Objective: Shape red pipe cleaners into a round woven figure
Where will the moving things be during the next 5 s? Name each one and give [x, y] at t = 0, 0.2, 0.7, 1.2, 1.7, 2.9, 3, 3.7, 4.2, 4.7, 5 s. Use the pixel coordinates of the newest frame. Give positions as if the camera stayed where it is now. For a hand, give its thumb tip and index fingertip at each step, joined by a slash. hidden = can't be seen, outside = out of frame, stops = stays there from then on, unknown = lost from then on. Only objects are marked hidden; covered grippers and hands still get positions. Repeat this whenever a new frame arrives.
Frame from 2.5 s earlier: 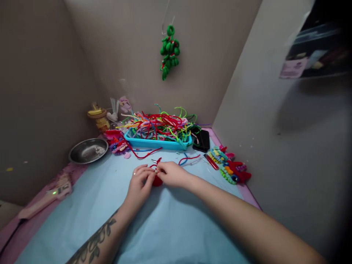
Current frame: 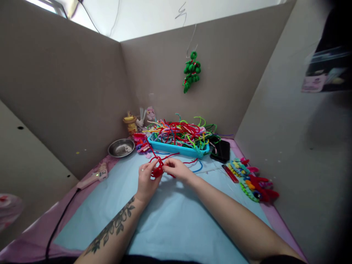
red woven pipe cleaner figure: [158, 170] [158, 169] [156, 168] [159, 172] [160, 166] stops
left hand: [161, 172]/[158, 161] [160, 172]/[158, 161] [162, 173]/[156, 159] [159, 173]/[159, 161] [149, 162]/[144, 157] [163, 169]/[160, 164] [164, 169]/[161, 165] [161, 170]/[162, 167] [160, 170]/[162, 167] [162, 170]/[162, 169] [160, 170]/[160, 167]
right hand: [162, 168]/[164, 169] [163, 169]/[165, 170] [166, 169]/[162, 168] [166, 170]/[162, 171] [167, 164]/[168, 168] [166, 167]/[164, 170] [166, 167]/[165, 171] [166, 167]/[166, 172] [166, 167]/[164, 169] [166, 168]/[164, 172] [167, 165]/[165, 168]

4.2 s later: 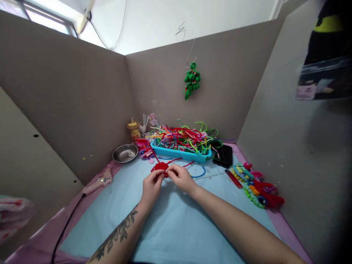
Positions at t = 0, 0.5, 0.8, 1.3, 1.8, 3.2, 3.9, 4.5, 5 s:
right hand: [169, 172]/[167, 174] [169, 173]/[168, 177] [170, 170]/[169, 173] [170, 175]/[164, 174] [169, 176]/[166, 175] [169, 173]/[169, 175] [171, 169]/[169, 167] [170, 169]/[169, 173] [168, 173]/[166, 174]

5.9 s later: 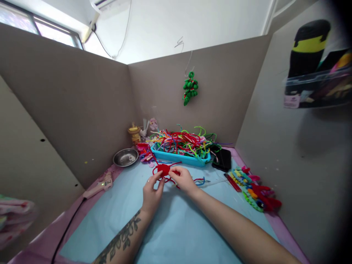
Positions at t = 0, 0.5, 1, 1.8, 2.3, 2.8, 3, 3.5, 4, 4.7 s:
red woven pipe cleaner figure: [163, 171] [164, 171] [165, 169] [166, 169] [167, 168] [162, 172] [161, 173] [147, 170] [154, 171] [161, 173]
left hand: [164, 180]/[163, 172] [163, 178]/[157, 168] [163, 183]/[159, 172] [165, 178]/[164, 181] [159, 177]/[154, 171] [165, 180]/[164, 172] [165, 180]/[165, 175] [152, 173]/[150, 169] [156, 174]/[154, 170] [162, 177]/[161, 172]
right hand: [169, 172]/[169, 173] [170, 172]/[170, 174] [172, 170]/[171, 172] [173, 169]/[173, 172] [173, 169]/[172, 171] [168, 176]/[167, 178] [167, 177]/[166, 179] [176, 172]/[174, 170] [181, 169]/[180, 171] [175, 165]/[177, 167]

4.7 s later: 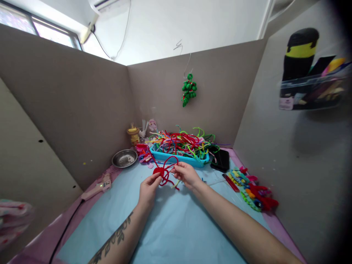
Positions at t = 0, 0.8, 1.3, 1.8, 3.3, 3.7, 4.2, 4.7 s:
right hand: [174, 166]/[176, 168] [165, 186]/[165, 186] [163, 196]/[159, 192] [160, 205]/[158, 203] [168, 176]/[167, 178] [166, 179]/[165, 177] [168, 179]/[167, 180] [162, 188]/[158, 186]

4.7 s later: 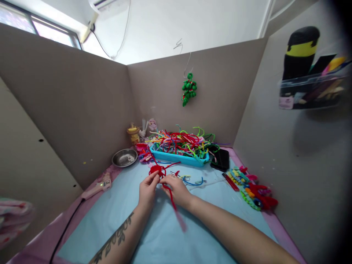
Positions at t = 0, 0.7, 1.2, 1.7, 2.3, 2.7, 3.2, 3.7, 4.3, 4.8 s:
red woven pipe cleaner figure: [157, 172] [155, 170] [155, 170] [158, 171] [163, 173] [163, 174] [164, 175] [167, 170] [163, 173] [167, 171]
left hand: [159, 176]/[158, 171] [159, 177]/[158, 172] [159, 177]/[160, 173] [159, 175]/[161, 172] [164, 180]/[166, 177] [165, 180]/[166, 177] [165, 180]/[167, 181] [162, 180]/[162, 175] [163, 181]/[158, 180] [161, 179]/[162, 178]
right hand: [162, 187]/[158, 185] [162, 185]/[161, 185] [164, 181]/[162, 182] [164, 179]/[166, 170] [169, 175]/[172, 180] [170, 171]/[171, 175] [170, 172]/[171, 172] [173, 167]/[172, 170] [170, 170]/[169, 173] [174, 166]/[172, 168]

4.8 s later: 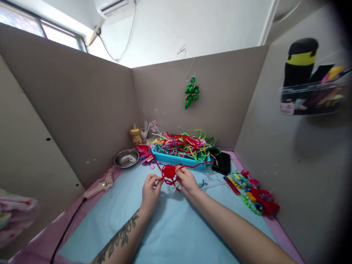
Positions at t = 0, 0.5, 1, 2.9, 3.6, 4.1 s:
red woven pipe cleaner figure: [169, 172] [169, 172] [168, 173] [166, 175] [161, 175] [158, 174]
right hand: [176, 168]/[174, 170] [176, 168]/[176, 171] [175, 169]/[175, 171] [173, 172]/[172, 177] [171, 172]/[171, 178] [190, 156]/[189, 159]

